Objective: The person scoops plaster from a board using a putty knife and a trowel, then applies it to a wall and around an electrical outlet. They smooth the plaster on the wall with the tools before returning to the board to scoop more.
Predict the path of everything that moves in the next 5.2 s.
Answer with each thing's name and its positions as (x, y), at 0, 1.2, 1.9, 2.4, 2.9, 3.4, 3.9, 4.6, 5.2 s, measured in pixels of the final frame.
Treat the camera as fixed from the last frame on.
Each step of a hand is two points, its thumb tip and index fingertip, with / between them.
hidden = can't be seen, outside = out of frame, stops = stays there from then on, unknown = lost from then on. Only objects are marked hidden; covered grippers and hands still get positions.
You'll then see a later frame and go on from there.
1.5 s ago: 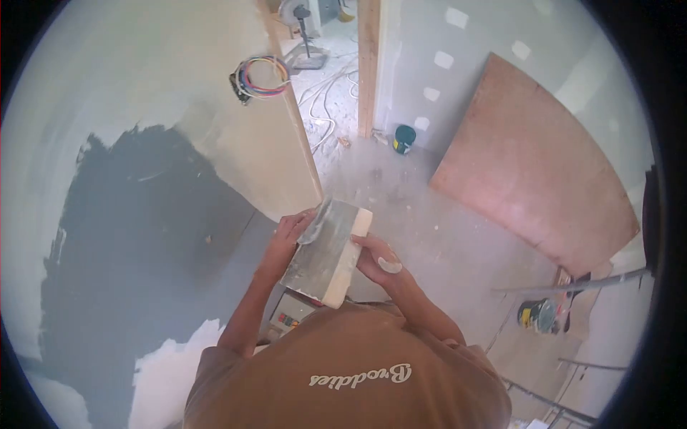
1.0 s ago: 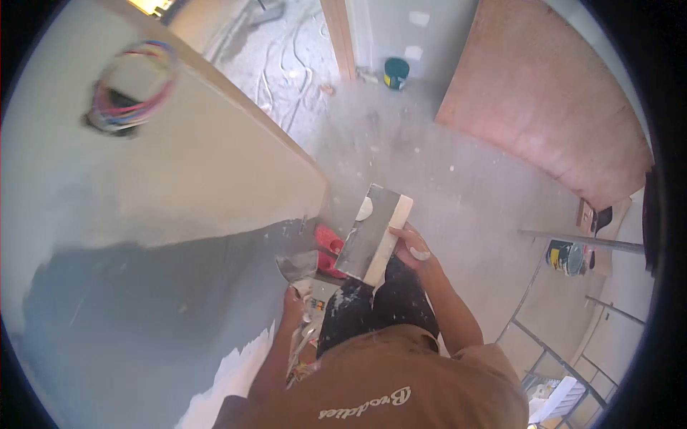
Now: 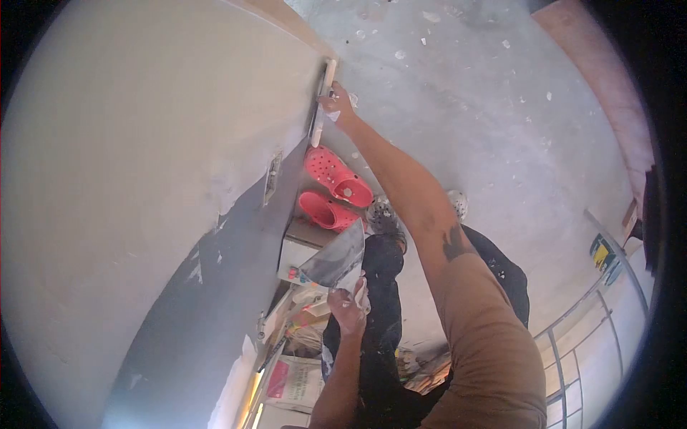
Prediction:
wide steel trowel with wooden grip: (322, 103) (316, 100) (436, 257) (448, 266) (389, 146) (328, 102) (299, 106) (324, 99) (294, 110)
plaster-covered putty knife: (340, 265) (334, 269) (335, 270) (368, 169) (316, 252) (351, 267) (362, 263) (349, 253) (356, 290)
left hand: (348, 282)/(350, 270) (353, 283)/(347, 276) (315, 261)/(329, 253) (355, 216)/(356, 169) (342, 273)/(329, 264) (375, 286)/(368, 282) (384, 282)/(375, 279) (375, 272)/(365, 265) (366, 313)/(356, 298)
right hand: (318, 97)/(320, 83) (308, 92)/(318, 72) (454, 280)/(437, 255) (477, 258)/(466, 204) (400, 138)/(408, 106) (328, 95)/(333, 76) (301, 104)/(312, 76) (321, 91)/(325, 75) (286, 98)/(295, 64)

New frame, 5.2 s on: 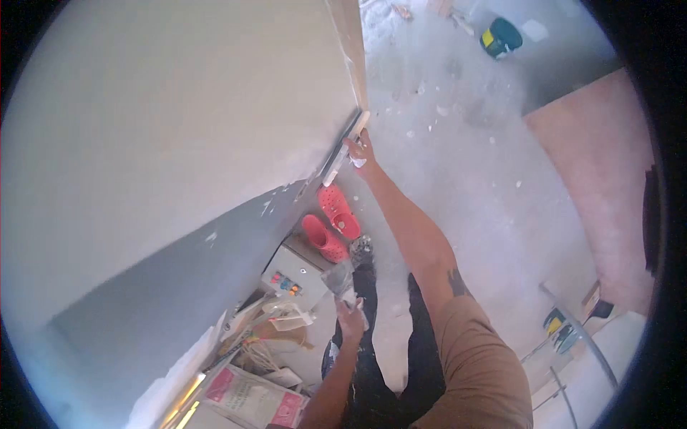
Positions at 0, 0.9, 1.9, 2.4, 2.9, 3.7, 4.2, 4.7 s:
wide steel trowel with wooden grip: (343, 147) (261, 86) outside outside (345, 159) (311, 136) hidden hidden
plaster-covered putty knife: (341, 283) (310, 425) hidden (214, 404) (234, 418) (250, 412) (247, 410) (252, 390)
left hand: (346, 301)/(338, 291) outside/(313, 420) unknown
right hand: (344, 138)/(353, 120) (247, 8)/outside outside outside (356, 124)/(361, 98) (306, 107)/(329, 65) unknown

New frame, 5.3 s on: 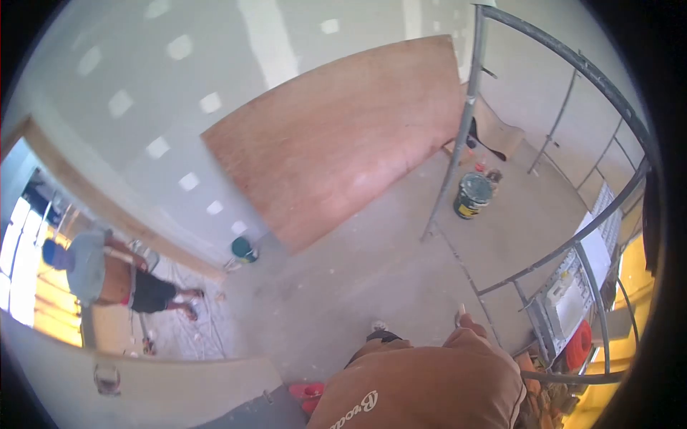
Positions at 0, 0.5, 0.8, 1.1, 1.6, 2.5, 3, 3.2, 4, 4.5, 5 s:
wide steel trowel with wooden grip: (460, 314) (432, 263) (393, 186) (391, 139) (415, 110) (499, 142) (534, 131) (558, 159) (605, 255) (613, 230) (634, 218)
plaster-covered putty knife: (304, 372) (302, 265) (336, 195) (350, 148) (397, 101) (489, 106) (536, 126) (558, 147) (611, 207) (617, 219) (614, 218)
left hand: (295, 394)/(291, 392) (298, 271)/(304, 271) (326, 202)/(334, 205) (339, 153)/(345, 156) (385, 99)/(390, 107) (481, 102)/(483, 107) (526, 120)/(526, 122) (550, 139)/(549, 141) (605, 198)/(606, 202) (615, 213)/(619, 217) (610, 209)/(613, 212)
right hand: (448, 307)/(449, 307) (439, 263)/(439, 258) (403, 185)/(401, 184) (395, 147)/(398, 141) (422, 120)/(418, 109) (505, 143)/(501, 141) (541, 128)/(544, 137) (564, 157)/(566, 166) (610, 257)/(608, 269) (615, 229)/(612, 236) (630, 214)/(631, 216)

